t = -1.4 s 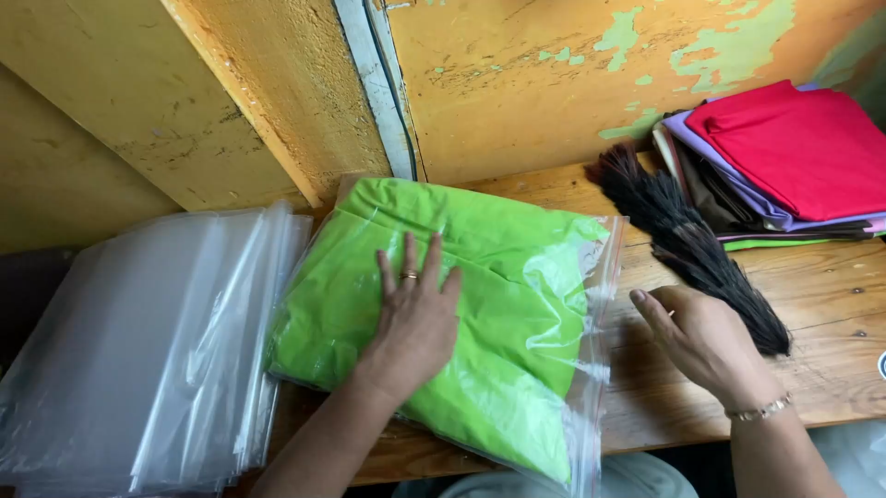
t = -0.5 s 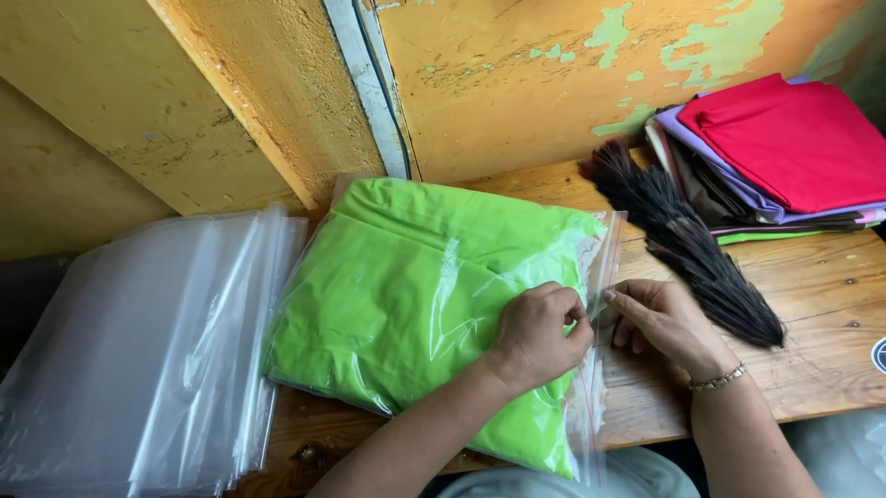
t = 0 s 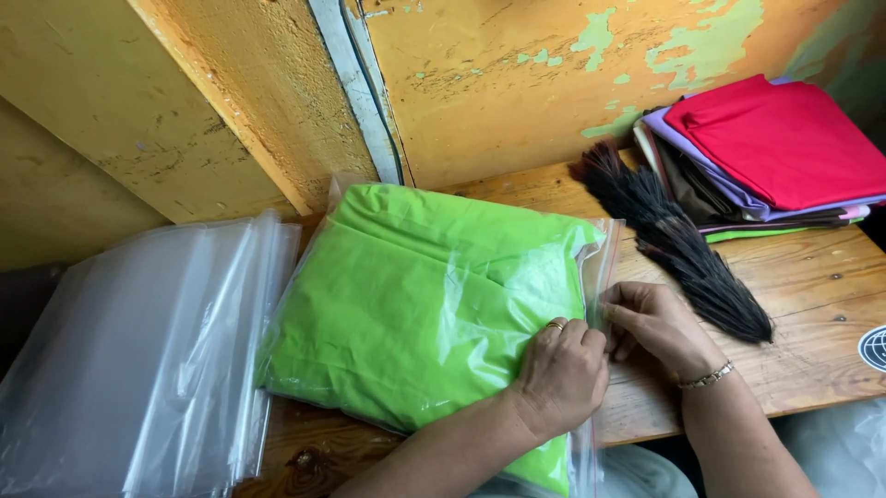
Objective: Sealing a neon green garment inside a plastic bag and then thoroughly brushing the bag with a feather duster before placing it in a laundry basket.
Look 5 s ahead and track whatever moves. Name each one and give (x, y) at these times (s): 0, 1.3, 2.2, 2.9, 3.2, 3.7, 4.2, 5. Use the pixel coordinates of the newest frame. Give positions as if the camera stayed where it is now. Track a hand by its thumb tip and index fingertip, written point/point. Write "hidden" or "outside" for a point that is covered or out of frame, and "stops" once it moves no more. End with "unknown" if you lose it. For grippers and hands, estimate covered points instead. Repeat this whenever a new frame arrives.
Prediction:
clear zip bag containing neon green garment: (436, 321) (431, 318) (430, 316) (429, 316) (428, 316) (430, 318) (432, 315) (440, 348)
left hand: (603, 355)/(593, 353) (616, 375)/(602, 339) (626, 380)/(608, 338) (640, 401)/(609, 350) (641, 409)/(607, 358) (640, 410)/(606, 357) (626, 406)/(607, 360) (516, 331)/(456, 277)
right hand: (601, 307)/(601, 319) (600, 267)/(612, 282) (599, 266)/(605, 277) (596, 277)/(601, 269) (595, 280)/(605, 274) (598, 258)/(605, 266) (614, 251)/(615, 255) (593, 288)/(594, 289)

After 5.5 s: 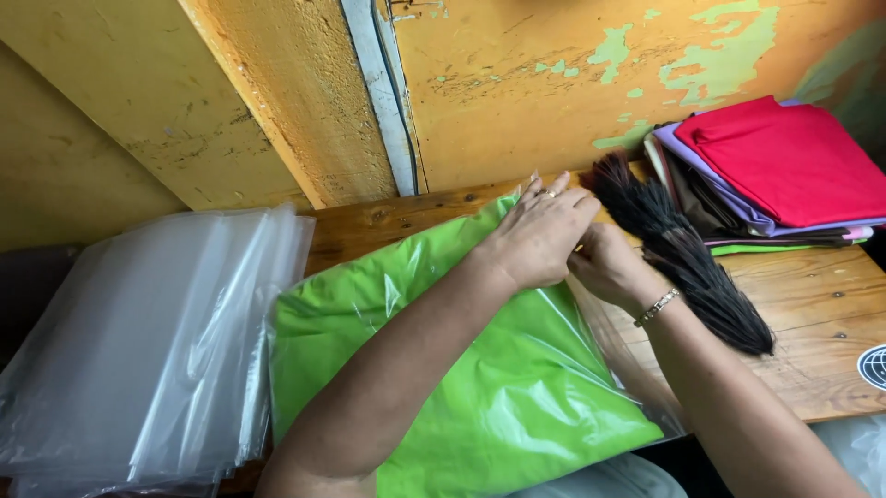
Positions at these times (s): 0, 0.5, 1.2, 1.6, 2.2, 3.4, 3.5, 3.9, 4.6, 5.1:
clear zip bag containing neon green garment: (450, 365) (419, 352) (425, 341) (421, 346) (416, 326) (424, 335) (424, 336) (425, 337) (425, 325) (426, 324)
left hand: (558, 257)/(585, 221) (470, 201)/(470, 206) (498, 226)/(493, 204) (488, 222)/(484, 215) (492, 203)/(491, 199) (500, 217)/(494, 211) (499, 219)/(494, 213) (496, 215)/(494, 216) (509, 215)/(507, 214) (521, 223)/(519, 220)
right hand: (552, 250)/(548, 244) (577, 289)/(580, 297) (570, 298)/(588, 301) (514, 295)/(524, 222) (469, 351)/(472, 281) (543, 255)/(550, 265) (539, 254)/(543, 265) (548, 268)/(554, 270) (531, 251)/(525, 241) (540, 243)/(540, 242)

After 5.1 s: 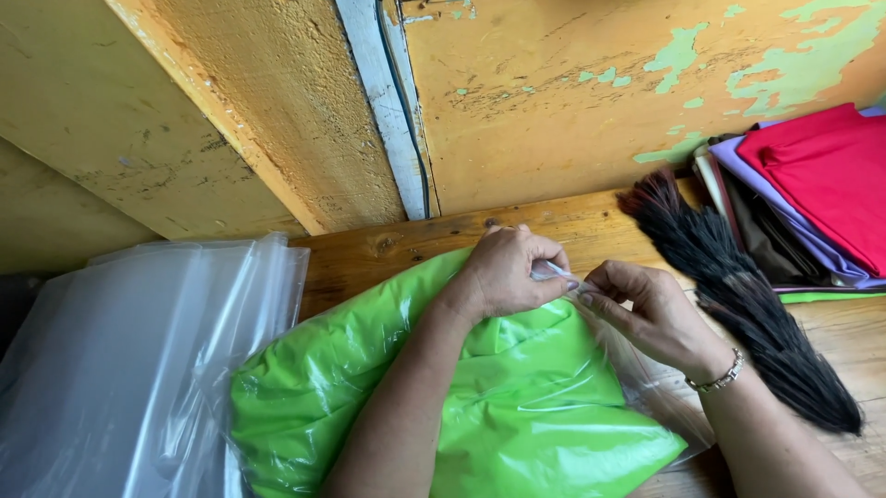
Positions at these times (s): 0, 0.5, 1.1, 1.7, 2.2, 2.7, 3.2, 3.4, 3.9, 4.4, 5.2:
left hand: (567, 286)/(563, 280) (546, 266)/(534, 255) (544, 262)/(546, 258) (520, 236)/(512, 220) (533, 213)/(533, 214) (570, 237)/(569, 232) (573, 256)/(552, 247) (566, 249)/(547, 244) (569, 287)/(541, 250) (572, 289)/(544, 246) (570, 285)/(554, 254)
right hand: (586, 302)/(585, 301) (584, 302)/(580, 304) (581, 295)/(579, 314) (585, 291)/(574, 288) (591, 307)/(582, 306) (589, 296)/(594, 303) (591, 314)/(588, 320) (595, 316)/(596, 325) (603, 330)/(602, 337) (605, 326)/(606, 329) (593, 320)/(589, 322)

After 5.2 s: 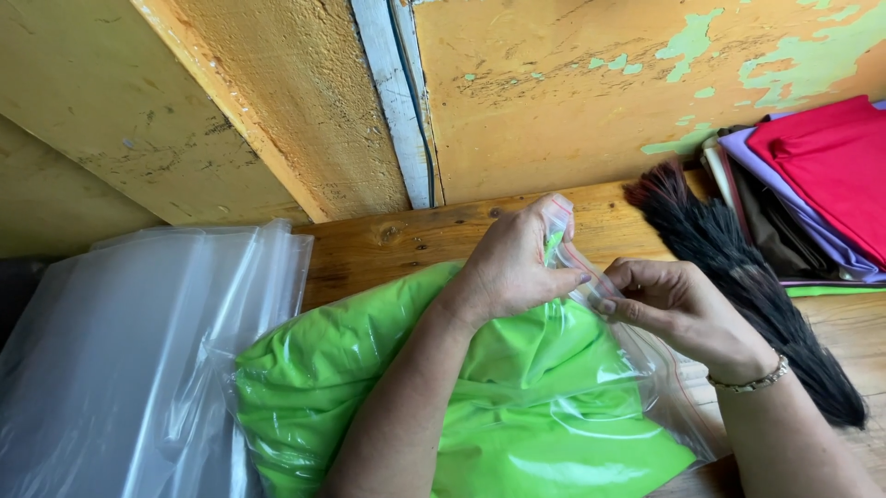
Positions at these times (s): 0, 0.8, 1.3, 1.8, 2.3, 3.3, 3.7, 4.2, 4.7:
left hand: (579, 272)/(564, 241) (584, 278)/(568, 251) (576, 270)/(555, 240) (573, 271)/(559, 241) (577, 273)/(566, 245) (574, 273)/(575, 240) (585, 273)/(583, 246) (573, 260)/(583, 240) (551, 229)/(562, 224)
right hand: (601, 308)/(597, 311) (591, 300)/(601, 306) (601, 303)/(604, 308) (598, 303)/(605, 313) (596, 297)/(598, 304) (584, 311)/(580, 289) (591, 294)/(589, 293) (579, 280)/(578, 284) (590, 294)/(596, 313)

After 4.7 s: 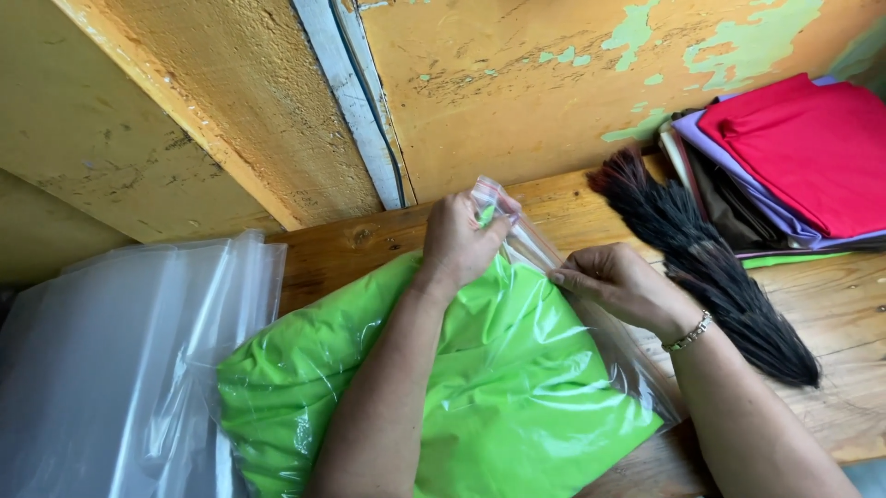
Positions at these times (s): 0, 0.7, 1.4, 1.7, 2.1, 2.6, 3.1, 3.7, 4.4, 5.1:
left hand: (509, 219)/(519, 214) (467, 213)/(474, 204) (475, 223)/(472, 211) (520, 217)/(496, 170) (607, 345)/(604, 330) (611, 352)/(605, 317) (589, 340)/(543, 303) (544, 350)/(562, 305) (622, 354)/(569, 291) (617, 346)/(576, 292)
right hand: (555, 281)/(562, 298) (591, 334)/(600, 348) (639, 376)/(678, 406) (653, 379)/(671, 411) (657, 400)/(671, 417) (660, 395)/(661, 363) (654, 412)/(635, 399) (637, 419)/(622, 395) (649, 443)/(641, 428) (660, 442)/(651, 426)

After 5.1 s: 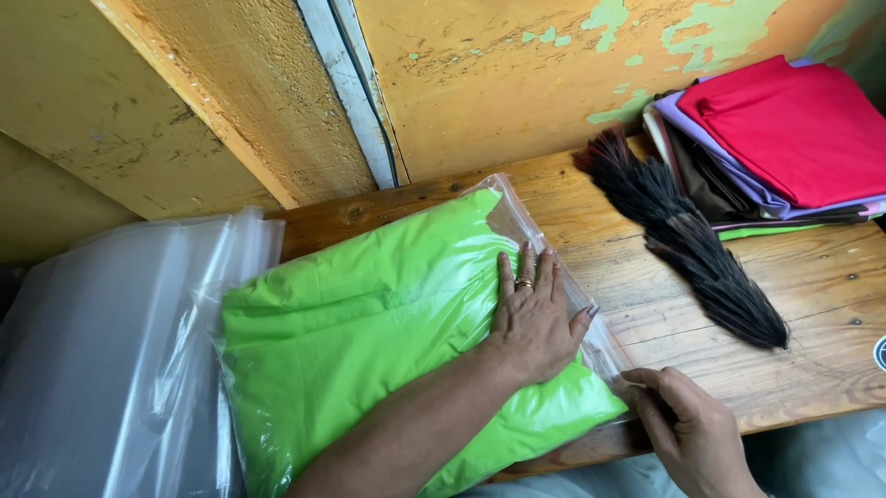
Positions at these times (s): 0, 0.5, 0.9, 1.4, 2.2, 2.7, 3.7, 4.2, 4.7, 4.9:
left hand: (595, 306)/(558, 259) (598, 313)/(562, 259) (596, 315)/(563, 257) (574, 300)/(557, 251) (569, 299)/(555, 245) (559, 301)/(555, 253) (580, 293)/(563, 296) (570, 285)/(533, 296) (581, 290)/(551, 303) (576, 310)/(569, 318)
right hand: (634, 395)/(626, 381) (633, 395)/(628, 362) (632, 383)/(632, 349) (603, 348)/(600, 349) (576, 302)/(579, 319) (578, 312)/(578, 318) (570, 314)/(575, 316) (561, 324)/(572, 339) (579, 261)/(576, 268) (543, 246)/(570, 271)

